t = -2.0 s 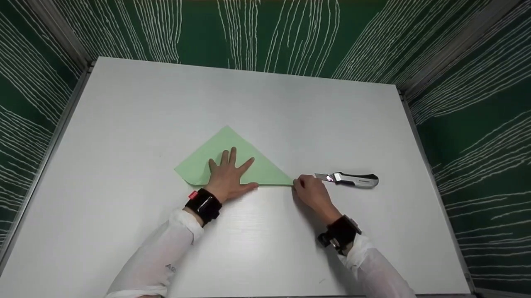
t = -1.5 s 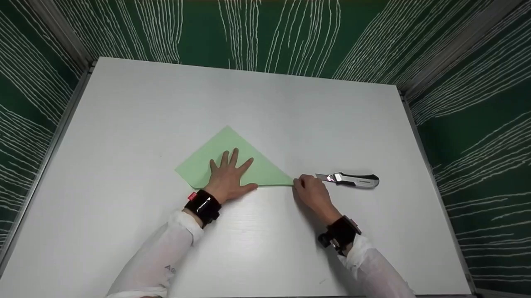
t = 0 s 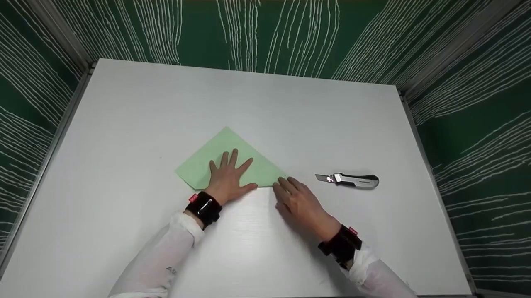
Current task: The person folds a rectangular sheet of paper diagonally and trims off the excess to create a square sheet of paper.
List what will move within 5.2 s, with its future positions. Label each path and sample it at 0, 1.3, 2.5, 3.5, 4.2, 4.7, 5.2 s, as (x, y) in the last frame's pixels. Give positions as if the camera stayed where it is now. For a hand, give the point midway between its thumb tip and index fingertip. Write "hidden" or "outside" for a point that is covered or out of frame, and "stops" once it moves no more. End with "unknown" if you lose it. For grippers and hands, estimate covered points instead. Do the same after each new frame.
right hand: (287, 192) (287, 195) (294, 194) (305, 195) stops

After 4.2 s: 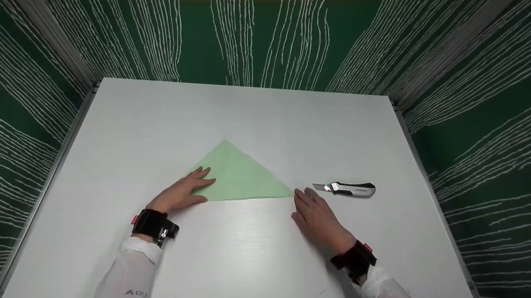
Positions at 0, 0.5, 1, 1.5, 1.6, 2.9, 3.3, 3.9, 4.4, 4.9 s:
light green sheet of paper: (232, 175) (233, 174) (232, 174) (232, 174) (232, 174) (238, 178) (237, 170) (242, 161) (259, 163) (265, 163)
left hand: (222, 188) (220, 191) (217, 195) (214, 187) (213, 183) (218, 190) (213, 176) (217, 171) (236, 174) (239, 168)
right hand: (305, 203) (306, 203) (305, 203) (294, 201) (290, 201) (285, 195) (287, 193) (287, 178) (298, 149) (301, 146)

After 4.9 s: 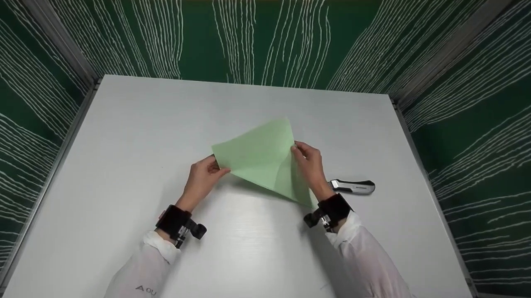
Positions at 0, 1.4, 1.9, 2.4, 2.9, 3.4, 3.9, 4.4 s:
light green sheet of paper: (265, 160) (268, 163) (266, 165) (267, 166) (271, 171) (273, 174) (272, 176) (267, 178)

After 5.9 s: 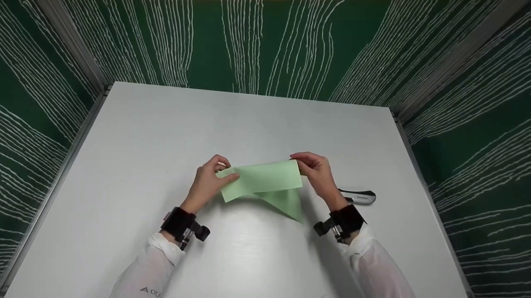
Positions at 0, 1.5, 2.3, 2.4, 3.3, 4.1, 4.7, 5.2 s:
light green sheet of paper: (266, 183) (269, 175) (268, 171) (267, 172) (265, 176) (264, 180) (266, 177) (267, 177)
left hand: (245, 171) (251, 178) (255, 173) (257, 174) (269, 171) stops
right hand: (304, 158) (301, 153) (296, 152) stops

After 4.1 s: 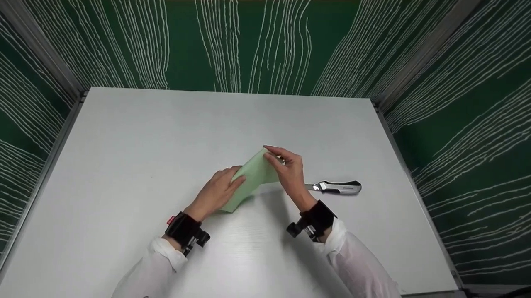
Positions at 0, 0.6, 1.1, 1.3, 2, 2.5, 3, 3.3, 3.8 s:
left hand: (256, 171) (253, 170) (253, 170) (253, 170) (255, 171) (250, 172) (253, 174) (244, 173) (239, 173)

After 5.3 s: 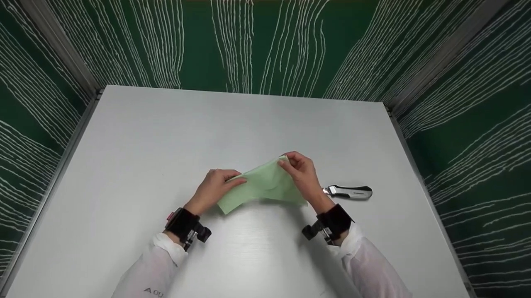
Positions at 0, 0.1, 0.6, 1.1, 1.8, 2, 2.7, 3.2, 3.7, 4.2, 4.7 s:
left hand: (257, 180) (256, 181) (258, 177) (257, 180) (274, 171) (276, 169) (264, 177) (257, 177) (257, 176) (254, 179) (243, 181)
right hand: (290, 159) (289, 160) (286, 159) (283, 159) (282, 161) (279, 164) (281, 165) (283, 162) (284, 161) (285, 160) (294, 154)

